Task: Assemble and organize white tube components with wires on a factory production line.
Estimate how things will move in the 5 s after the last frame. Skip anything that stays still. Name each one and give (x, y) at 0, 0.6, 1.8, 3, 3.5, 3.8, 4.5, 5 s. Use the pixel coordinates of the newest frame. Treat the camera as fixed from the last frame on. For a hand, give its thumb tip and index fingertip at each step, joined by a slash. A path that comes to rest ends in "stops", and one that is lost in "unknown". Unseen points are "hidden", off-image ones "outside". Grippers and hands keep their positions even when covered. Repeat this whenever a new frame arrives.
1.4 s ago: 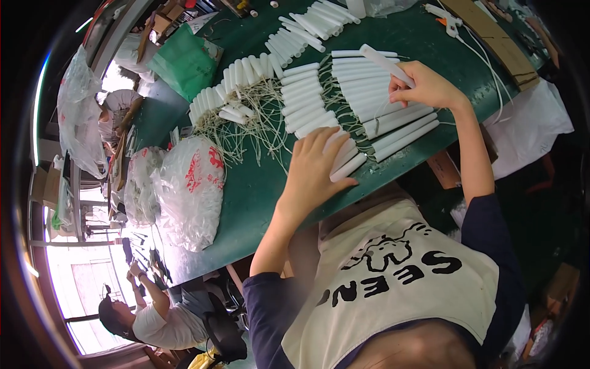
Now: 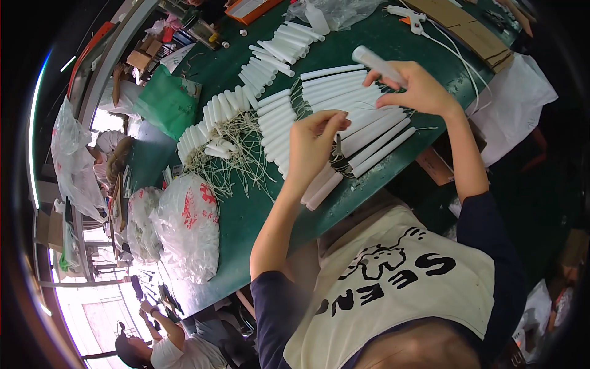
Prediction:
long white tube: (380, 65) (383, 74) (404, 99) (385, 118) (385, 124) (386, 124) (392, 115) (384, 124)
left hand: (344, 117)/(346, 115) (329, 115)/(334, 115) (315, 113)/(321, 112) (353, 153)/(345, 144) (353, 151)/(345, 152) (349, 146)/(339, 150) (344, 140)/(342, 134) (350, 145)/(345, 139)
right hand: (381, 106)/(377, 91) (381, 105)/(390, 100) (404, 106)/(418, 103) (391, 123)/(389, 111) (397, 126)/(390, 115) (397, 126)/(390, 115) (398, 120)/(388, 109) (391, 127)/(382, 116)

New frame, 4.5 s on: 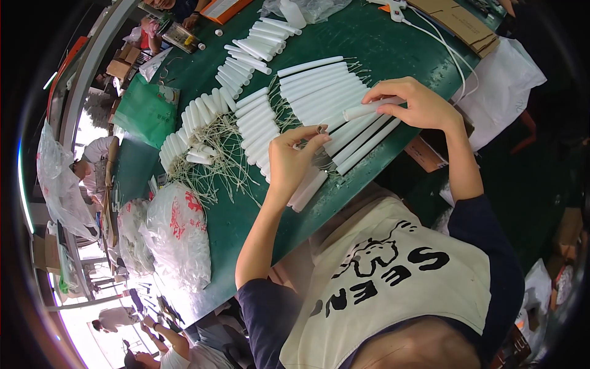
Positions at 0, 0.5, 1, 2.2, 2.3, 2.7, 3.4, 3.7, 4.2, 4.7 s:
long white tube: (374, 107) (367, 118) (366, 122) (359, 126) (359, 126) (359, 127) (358, 125) (356, 127) (353, 128) (349, 127)
left hand: (326, 137)/(323, 131) (332, 141)/(327, 135) (333, 141)/(329, 137) (322, 142)/(320, 135) (321, 142)/(319, 137) (318, 141)/(320, 136) (313, 141)/(313, 135) (314, 144)/(313, 139) (310, 144)/(313, 139) (304, 148)/(313, 132)
right hand: (381, 112)/(370, 102) (375, 120)/(364, 110) (370, 124)/(361, 114) (355, 126)/(357, 119) (355, 127)/(357, 119) (360, 134)/(358, 123) (351, 128)/(348, 118) (349, 134)/(347, 122) (347, 138)/(343, 123) (343, 136)/(342, 125)

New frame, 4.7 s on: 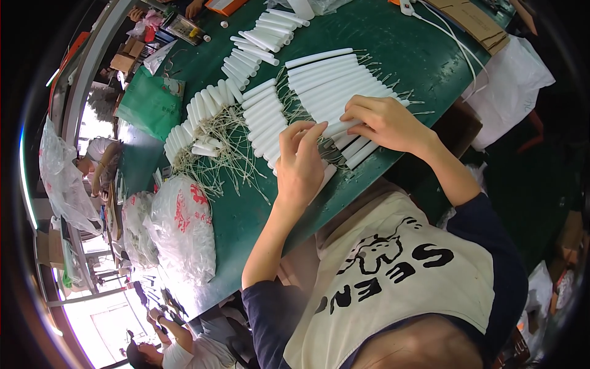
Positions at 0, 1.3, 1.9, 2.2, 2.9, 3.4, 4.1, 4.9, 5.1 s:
short white tube with wire: hidden hidden hidden hidden (184, 128) (124, 134) (125, 144) (152, 144) (189, 166)
left hand: (312, 141)/(322, 125) (314, 175)/(307, 162) (324, 194)/(297, 149) (278, 169)/(249, 138) (194, 120)/(184, 131) (138, 128)/(137, 133) (139, 136)/(136, 143) (159, 135)/(158, 145) (196, 164)/(186, 168)
right hand: (353, 130)/(352, 118) (367, 141)/(357, 131) (373, 153)/(350, 129) (375, 155)/(349, 123) (366, 152)/(352, 117) (369, 147)/(357, 118) stops

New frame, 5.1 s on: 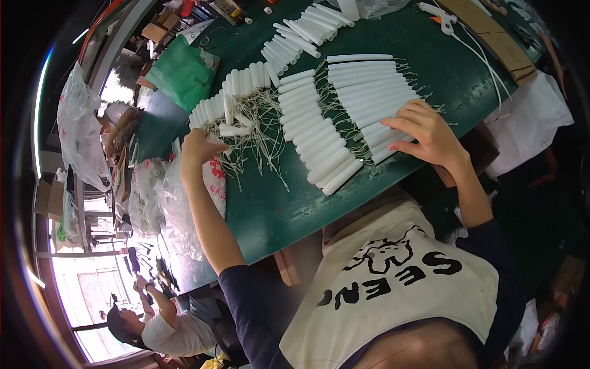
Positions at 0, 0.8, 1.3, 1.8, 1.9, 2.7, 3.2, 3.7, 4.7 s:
short white tube with wire: (212, 139) (183, 112) (302, 111) (319, 157) (320, 155) (320, 155) (320, 155) hidden hidden
long white tube: (298, 40) (298, 40) (298, 40) (298, 40) (298, 40) (301, 41) (300, 36) (417, 67) (445, 112)
left hand: (220, 139)/(209, 141) (183, 110)/(174, 109) (305, 114)/(294, 100) (320, 157)/(319, 148) (315, 147)/(315, 141) (302, 62)/(311, 55) (309, 53)/(311, 47) (407, 81)/(406, 56) (404, 113)/(402, 101)
right hand: (394, 148)/(387, 121) (381, 147)/(373, 117) (398, 82)/(391, 65) (400, 97)/(399, 91) (401, 97)/(401, 91) (414, 104)/(415, 96) (415, 104)/(418, 99) (417, 81)/(414, 56) (439, 120)/(442, 112)

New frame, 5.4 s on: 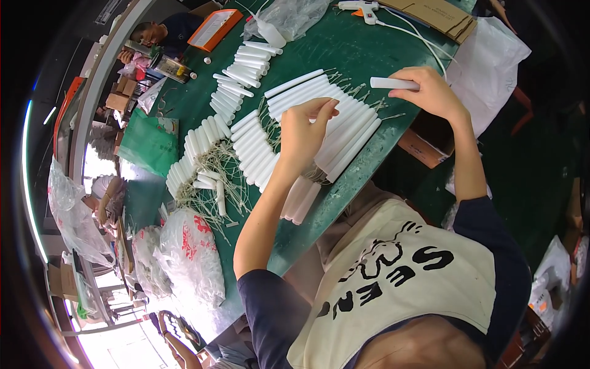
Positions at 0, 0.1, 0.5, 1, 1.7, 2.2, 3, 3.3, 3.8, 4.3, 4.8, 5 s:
long white tube: (395, 84) (392, 87) (370, 103) (350, 113) (354, 120) (344, 123) (320, 119) (324, 116) (326, 129) (328, 127) stops
left hand: (332, 103)/(334, 101) (334, 104)/(336, 101) (331, 115)/(331, 105) (309, 152)/(308, 145) (303, 148)/(300, 149) (295, 147)/(294, 146) (306, 160)/(302, 147) (308, 154)/(306, 146) (304, 145)/(301, 137) (303, 149)/(292, 143) (304, 148)/(296, 151) (299, 148)/(294, 151)
right hand: (391, 93)/(391, 82) (391, 95)/(389, 83) (374, 110)/(372, 98) (357, 117)/(353, 106) (364, 120)/(358, 112) (347, 125)/(339, 119) (326, 120)/(317, 112) (330, 117)/(321, 108) (329, 132)/(321, 124) stops

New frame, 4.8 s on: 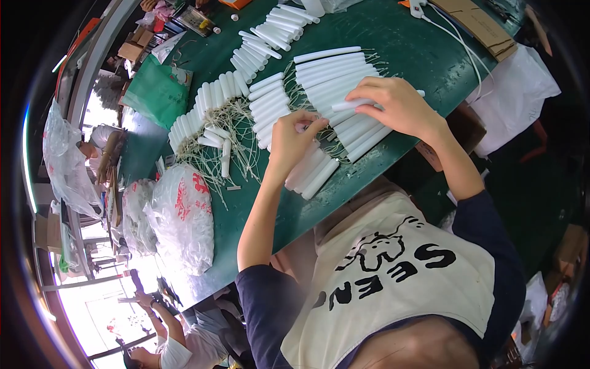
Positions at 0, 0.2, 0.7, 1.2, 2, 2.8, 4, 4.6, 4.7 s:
long white tube: (363, 102) (366, 103) (359, 104) (357, 106) (358, 109) (358, 111) (363, 120) stops
left hand: (326, 121)/(316, 122) (322, 119)/(315, 122) (317, 119)/(316, 108) (316, 120)/(315, 109) (318, 121)/(318, 112) (313, 126)/(313, 112) (321, 164)/(308, 145) (299, 151)/(283, 136) (264, 139)/(250, 132)
right hand: (359, 107)/(353, 98) (362, 108)/(355, 99) (358, 107)/(348, 97) (355, 111)/(349, 99) (352, 116)/(346, 103) (352, 115)/(344, 104) (366, 138)/(354, 120) (365, 132)/(355, 113) (368, 129)/(359, 112)

